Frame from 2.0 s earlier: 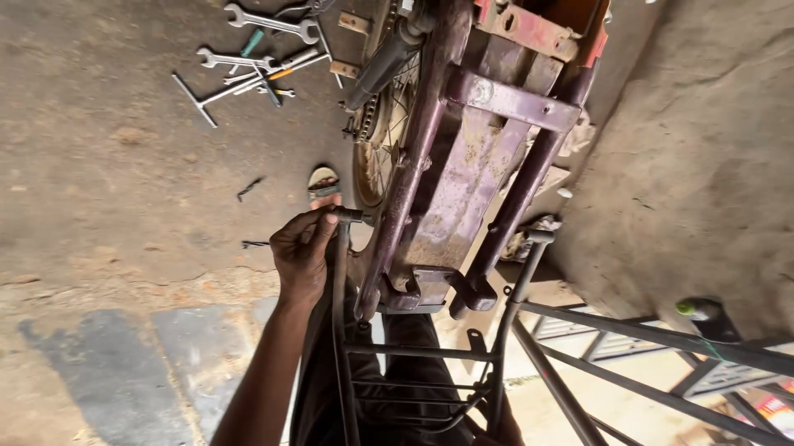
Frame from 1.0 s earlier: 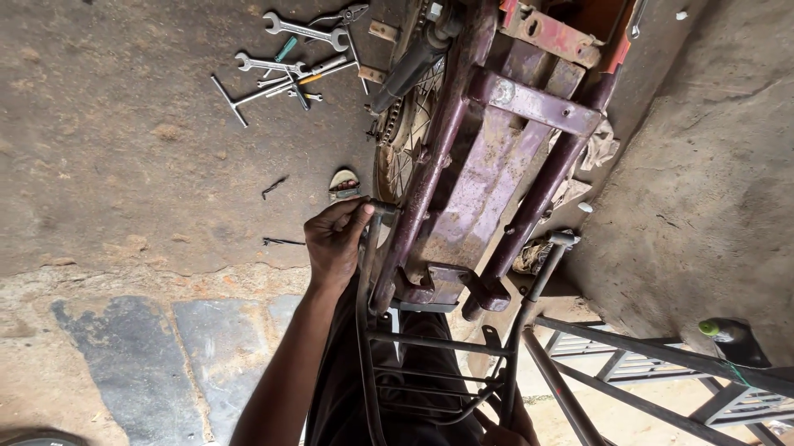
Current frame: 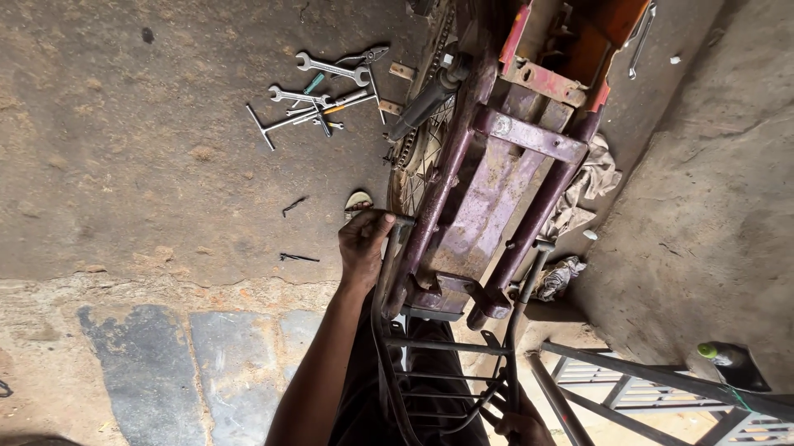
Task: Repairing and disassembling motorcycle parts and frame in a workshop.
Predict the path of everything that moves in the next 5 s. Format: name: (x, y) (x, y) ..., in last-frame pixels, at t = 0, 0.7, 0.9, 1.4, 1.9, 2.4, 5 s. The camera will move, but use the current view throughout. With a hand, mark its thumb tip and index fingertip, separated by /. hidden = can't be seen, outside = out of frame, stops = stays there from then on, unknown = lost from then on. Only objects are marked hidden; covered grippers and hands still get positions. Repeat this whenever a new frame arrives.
left hand: (388, 221)/(388, 218) (391, 220)/(394, 213) (391, 222)/(391, 212) (393, 219)/(396, 209) (396, 231)/(403, 227) (390, 303)/(394, 297) outside
right hand: (504, 426)/(504, 375) (501, 424)/(497, 374) (498, 426)/(496, 373) (496, 416)/(485, 380) (504, 399)/(490, 376) (501, 406)/(491, 381) outside

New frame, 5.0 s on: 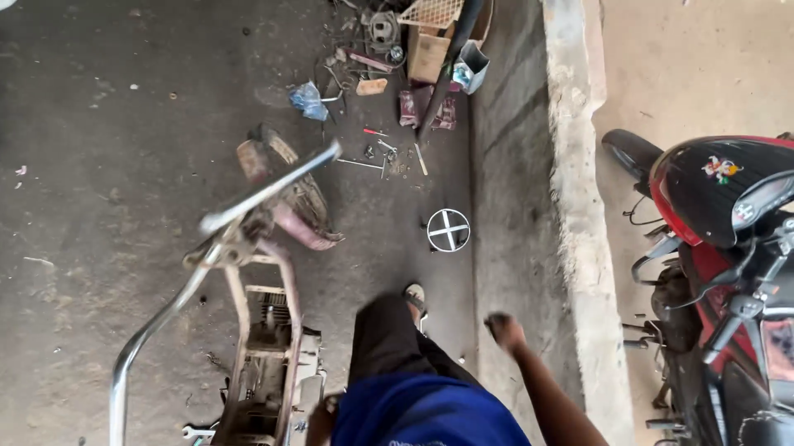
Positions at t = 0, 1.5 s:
left hand: (340, 385)/(339, 381) (330, 200)/(321, 201)
right hand: (484, 318)/(488, 316) (380, 73)/(383, 76)

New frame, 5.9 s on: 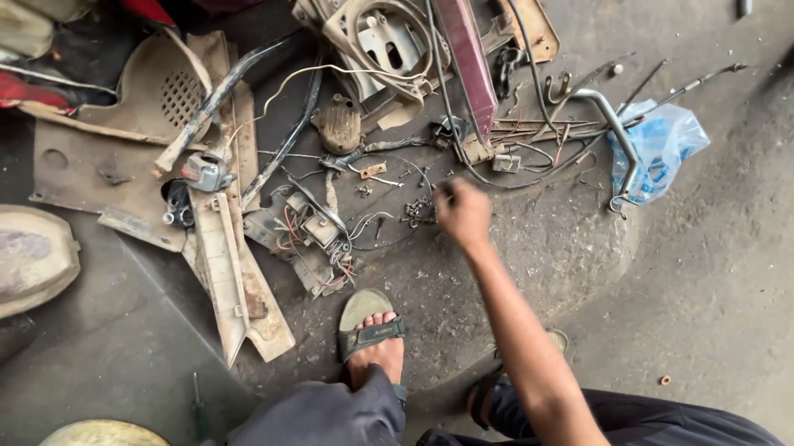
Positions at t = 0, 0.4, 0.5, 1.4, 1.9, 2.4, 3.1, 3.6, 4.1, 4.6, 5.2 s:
long rusty bolt: hidden hidden hidden (392, 265) hidden hidden hidden (174, 203) (157, 195) (163, 194) (168, 199)
gray speedometer housing with wires: (298, 242) (298, 242) (298, 242) (298, 242) (286, 228) (286, 222) (257, 227) (233, 222) (228, 224) (226, 229) (233, 227)
right hand: (438, 190)/(443, 183) (378, 221)/(388, 218) (392, 219)/(395, 216) (405, 276)/(399, 263) (334, 317)/(347, 264) (330, 315)/(327, 289) (301, 376)/(297, 359) (337, 303)/(340, 289) (438, 217)/(434, 208) (442, 224)/(436, 208) (460, 196)/(483, 166)

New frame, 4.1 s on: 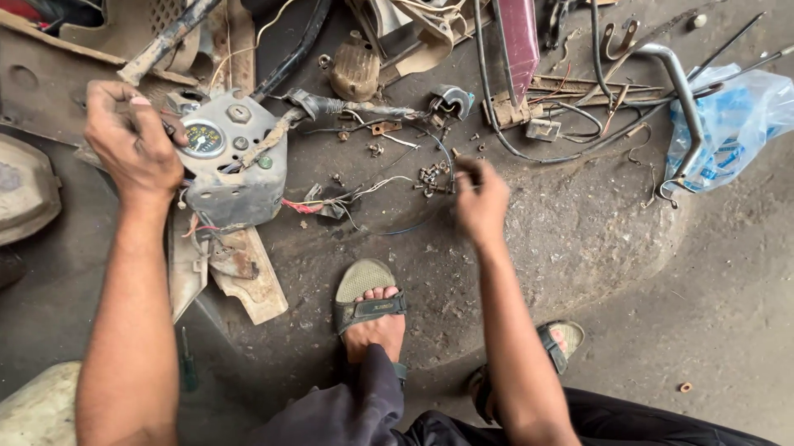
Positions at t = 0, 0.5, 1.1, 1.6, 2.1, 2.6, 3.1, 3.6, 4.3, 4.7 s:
gray speedometer housing with wires: (233, 159) (230, 164) (237, 162) (232, 164) (234, 168) (235, 182) (296, 177) (310, 187) stops
dusty headlight bracket with ring: (407, 22) (407, 22) (407, 22) (407, 22) (407, 22) (407, 22) (407, 22) outside (388, 140) (387, 162)
small beige electrical box: (506, 110) (506, 110) (506, 110) (493, 112) (452, 156) (451, 149) (451, 157) (460, 160) stops
maroon chain guard: (517, 40) (517, 40) (517, 40) (517, 40) (517, 40) (517, 40) (483, 1) (478, 6) (466, 28) (465, 39)
left hand: (138, 100)/(144, 107) (141, 105)/(146, 109) (156, 113)/(153, 121) (156, 110)/(148, 119) (158, 120)/(153, 134) (170, 158)/(175, 155) (273, 151)/(260, 139) (392, 53)/(386, 41) (435, 271)/(435, 257) (434, 267)/(432, 250)
right hand: (455, 172)/(453, 162) (460, 181)/(455, 163) (482, 150)/(513, 119) (495, 139)/(532, 93) (461, 164)/(479, 136) (479, 124)/(486, 102) (483, 94)/(481, 76) (477, 120)/(483, 103) (455, 112)/(463, 87) (343, 80)/(348, 69)

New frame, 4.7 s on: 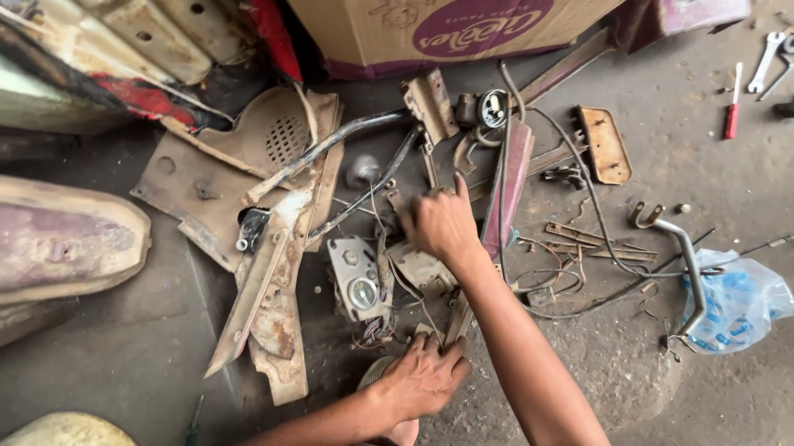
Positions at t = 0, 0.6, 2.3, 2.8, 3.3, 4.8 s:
left hand: (455, 380)/(455, 363) (442, 389)/(448, 365) (375, 354)/(375, 346) unknown
right hand: (408, 212)/(411, 202) (406, 174)/(411, 172) (739, 197)/(706, 204) outside unknown

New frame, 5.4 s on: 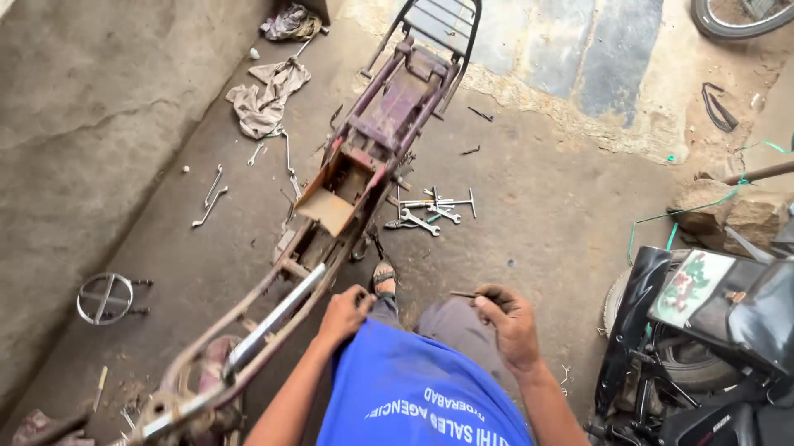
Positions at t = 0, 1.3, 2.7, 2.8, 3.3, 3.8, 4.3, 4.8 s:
black metal luggage rack: (439, 22) (439, 22) (458, 19) (459, 17) (440, 20) stops
long rusty bolt: (463, 294) (614, 22) outside outside (356, 42) (359, 74) stops
left hand: (372, 300)/(366, 300) (491, 51)/(467, 62) outside/(468, 24) outside/(475, 14) outside outside outside outside
right hand: (477, 305)/(473, 296) (628, 11)/(620, 18) outside outside (352, 35)/(351, 42) (354, 68)/(355, 73) (364, 66)/(365, 70) (364, 72)/(366, 76)

